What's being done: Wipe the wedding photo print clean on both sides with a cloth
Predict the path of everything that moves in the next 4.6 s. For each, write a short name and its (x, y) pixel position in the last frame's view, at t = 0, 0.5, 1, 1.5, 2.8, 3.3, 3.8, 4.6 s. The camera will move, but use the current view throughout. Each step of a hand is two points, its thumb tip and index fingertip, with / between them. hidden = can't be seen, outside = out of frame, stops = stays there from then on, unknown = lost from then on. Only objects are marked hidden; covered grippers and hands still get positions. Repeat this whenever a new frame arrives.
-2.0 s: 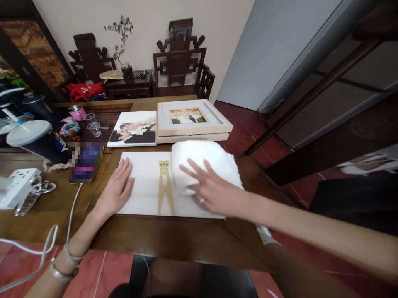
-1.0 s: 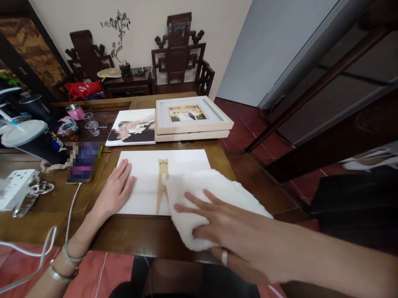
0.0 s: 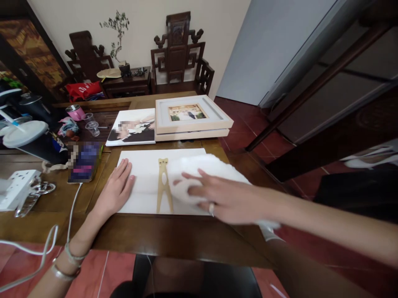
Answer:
white fluffy cloth: (210, 182) (209, 181) (204, 162) (215, 211) (202, 165) (196, 219) (173, 166) (162, 181)
right hand: (200, 203)/(192, 209) (200, 214)/(188, 210) (190, 171)/(188, 175) (210, 254)/(195, 246) (187, 172)/(184, 177) (183, 263)/(171, 252) (154, 191)/(146, 183) (143, 214)/(133, 207)

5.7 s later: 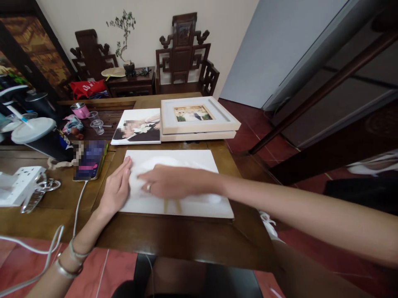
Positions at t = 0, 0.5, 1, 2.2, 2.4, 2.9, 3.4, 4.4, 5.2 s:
white fluffy cloth: (169, 180) (148, 156) hidden (224, 200) (214, 164) (221, 209) (206, 159) (208, 161) (209, 157)
left hand: (130, 170)/(135, 160) (138, 176)/(138, 164) stops
right hand: (147, 187)/(146, 196) (128, 149)/(127, 154) unknown

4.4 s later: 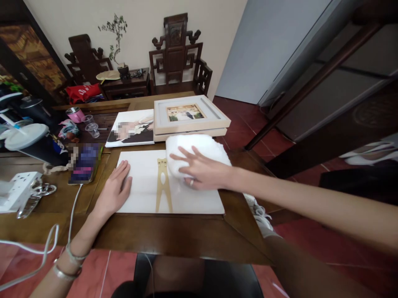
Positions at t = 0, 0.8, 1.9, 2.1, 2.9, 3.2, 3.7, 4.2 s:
white fluffy cloth: (197, 159) (198, 156) (187, 181) (182, 210) (167, 211) (160, 170) (164, 211) (142, 170)
right hand: (186, 178)/(181, 177) (185, 166)/(184, 170) (165, 216)/(157, 206) (162, 250)/(155, 240) (141, 252)/(136, 238) (139, 184)/(137, 180) (137, 254)/(132, 237) (123, 194)/(119, 184)

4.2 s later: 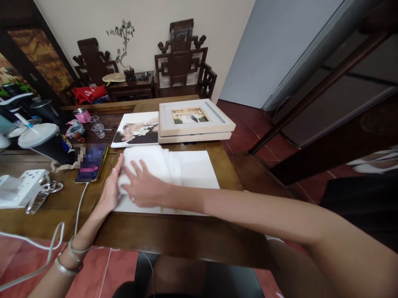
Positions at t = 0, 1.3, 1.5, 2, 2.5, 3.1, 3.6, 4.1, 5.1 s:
white fluffy cloth: (148, 171) (210, 159) (212, 173) (206, 162) (218, 206) (205, 166) (217, 170) (213, 181) (215, 207)
left hand: (115, 169)/(123, 155) (137, 177)/(137, 164) (138, 177)/(137, 163) stops
right hand: (129, 193)/(125, 184) (191, 152)/(191, 157) (203, 201)/(198, 202) (193, 175)/(192, 177) (212, 244)/(205, 248) (192, 188)/(187, 186) (195, 177)/(207, 186) (201, 211)/(193, 211) (205, 246)/(199, 244)

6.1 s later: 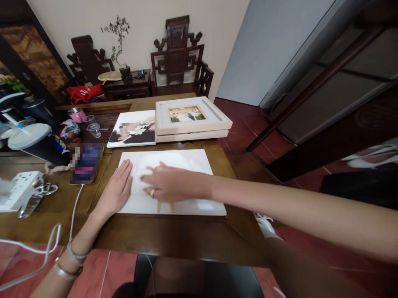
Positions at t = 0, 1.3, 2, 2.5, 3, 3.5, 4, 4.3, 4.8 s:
white fluffy cloth: (173, 176) (152, 203) (139, 156) (205, 161) (212, 188) (212, 188) (203, 155) (207, 179) (201, 167)
left hand: (132, 178)/(133, 164) (111, 168)/(123, 158) (132, 176)/(134, 165) stops
right hand: (146, 189)/(145, 189) (131, 236)/(130, 233) (115, 150)/(120, 158) (184, 162)/(186, 168) (199, 199)/(205, 206) (199, 225)/(189, 221) (187, 160)/(193, 165) (194, 211)/(190, 209) (182, 176)/(185, 182)

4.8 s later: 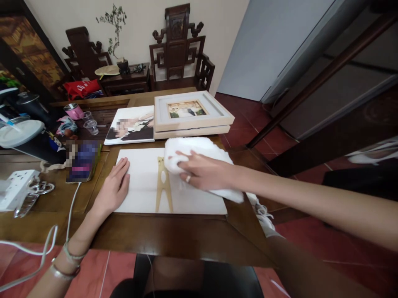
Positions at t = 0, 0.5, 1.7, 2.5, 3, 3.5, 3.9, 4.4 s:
white fluffy cloth: (201, 165) (196, 208) (153, 171) (141, 173) (166, 168) (185, 163) (199, 160) (202, 167)
left hand: (131, 175)/(132, 162) (130, 175)/(132, 163) (127, 178)/(131, 162) (97, 172)/(112, 152) (129, 175)/(133, 163) (130, 176)/(132, 164) stops
right hand: (181, 174)/(184, 181) (178, 256)/(175, 244) (134, 202)/(131, 191) (118, 204)/(117, 192) (139, 176)/(147, 180) unknown

